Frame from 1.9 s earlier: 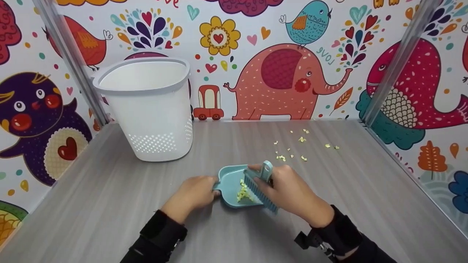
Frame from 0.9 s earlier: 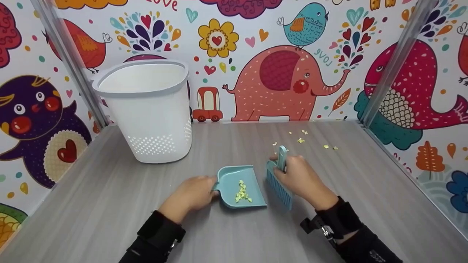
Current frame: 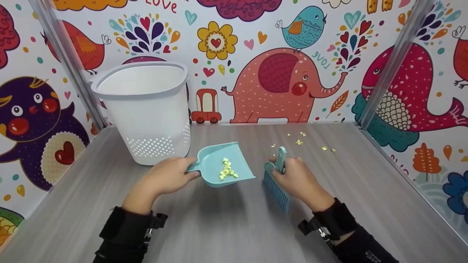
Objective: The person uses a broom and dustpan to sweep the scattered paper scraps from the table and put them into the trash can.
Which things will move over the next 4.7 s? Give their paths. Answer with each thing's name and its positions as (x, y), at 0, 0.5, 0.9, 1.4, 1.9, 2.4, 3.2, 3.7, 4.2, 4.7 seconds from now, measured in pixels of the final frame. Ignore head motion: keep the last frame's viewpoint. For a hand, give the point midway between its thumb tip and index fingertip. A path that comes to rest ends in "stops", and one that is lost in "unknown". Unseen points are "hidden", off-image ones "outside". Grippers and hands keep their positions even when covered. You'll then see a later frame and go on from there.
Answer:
teal dustpan: (222, 164) (196, 130) (155, 94) (119, 79) (111, 69) (111, 68) (112, 66) (118, 61) (120, 62) (123, 51)
yellow paper scraps: (227, 170) (201, 135) (163, 98) (128, 81) (124, 78) (128, 86) (126, 89) (131, 89) hidden hidden
left hand: (199, 176) (168, 143) (127, 105) (88, 87) (77, 80) (73, 81) (75, 76) (79, 61) (80, 58) (87, 66)

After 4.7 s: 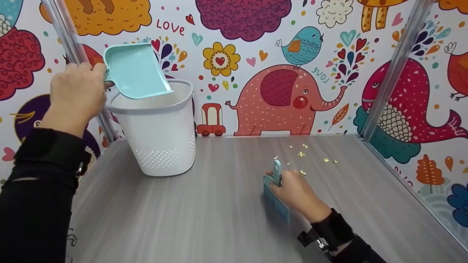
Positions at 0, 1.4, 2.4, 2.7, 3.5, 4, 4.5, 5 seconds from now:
teal dustpan: (136, 71) (226, 168) (238, 198) stops
teal hand brush: (275, 194) (275, 192) (275, 192) (283, 183) (312, 164) (298, 167) (290, 174) (297, 184)
left hand: (104, 85) (204, 178) (214, 207) stops
right hand: (269, 182) (269, 182) (268, 182) (278, 173) (313, 171) (295, 170) (286, 180) (286, 179)

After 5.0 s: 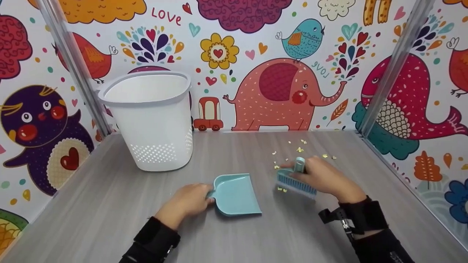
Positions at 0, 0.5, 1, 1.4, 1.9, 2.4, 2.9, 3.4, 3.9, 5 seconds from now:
teal hand brush: (296, 180) (296, 167) (282, 172) (284, 177) (302, 169) (298, 162) (282, 161) (278, 170) (285, 180) (287, 181)
yellow paper scraps: (279, 175) (279, 175) (277, 177) (276, 185) (277, 189) (277, 189) (277, 189) (277, 189) (277, 190) hidden
right hand: (285, 175) (289, 169) (278, 175) (278, 183) (294, 170) (294, 162) (277, 164) (273, 175) (281, 186) (284, 173)

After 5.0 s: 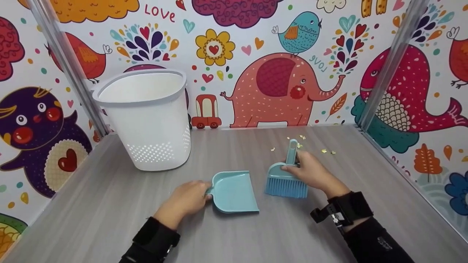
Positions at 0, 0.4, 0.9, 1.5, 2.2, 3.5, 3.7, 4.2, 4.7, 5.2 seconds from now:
teal hand brush: (286, 178) (284, 172) (302, 155) (297, 158) (281, 166) (273, 168) (268, 171) (259, 176) (275, 166) (271, 171)
yellow paper scraps: hidden hidden (276, 177) (276, 177) (274, 176) (260, 182) (260, 182) (256, 186) stops
right hand: (283, 169) (283, 163) (302, 151) (302, 167) (285, 175) (279, 178) (273, 180) (264, 185) (277, 172) (277, 181)

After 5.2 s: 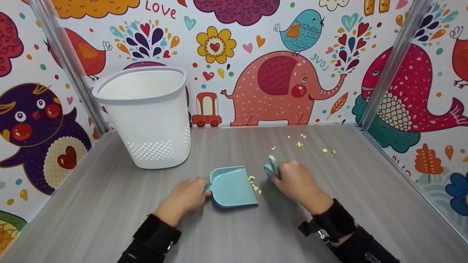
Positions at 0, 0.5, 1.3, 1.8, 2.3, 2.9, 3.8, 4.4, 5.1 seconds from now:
teal hand brush: (271, 169) (256, 179) (260, 184) (267, 172) (256, 178) (258, 185) (262, 171) (252, 174) (260, 174)
yellow paper scraps: (254, 185) (253, 190) (243, 197) (247, 190) (244, 196) (240, 196) (244, 188) (242, 187) (237, 189)
right hand: (277, 180) (263, 190) (264, 187) (272, 181) (261, 188) (260, 186) (268, 180) (256, 183) (262, 177)

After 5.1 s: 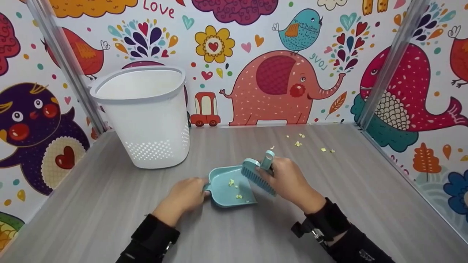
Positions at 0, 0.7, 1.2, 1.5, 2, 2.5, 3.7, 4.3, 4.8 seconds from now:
teal dustpan: (230, 186) (230, 186) (230, 186) (230, 187) (231, 186) (231, 187) (221, 178) (213, 168) (202, 141)
teal hand brush: (259, 173) (252, 175) (255, 180) (265, 171) (280, 173) (278, 176) stops
yellow paper scraps: (235, 188) (235, 188) (235, 188) (235, 188) (235, 188) (235, 188) (227, 181) (219, 171) (209, 142)
left hand: (208, 196) (208, 195) (208, 196) (208, 196) (208, 196) (207, 196) (199, 187) (190, 179) (175, 152)
right hand: (261, 176) (257, 186) (258, 180) (267, 173) (284, 169) (281, 172) stops

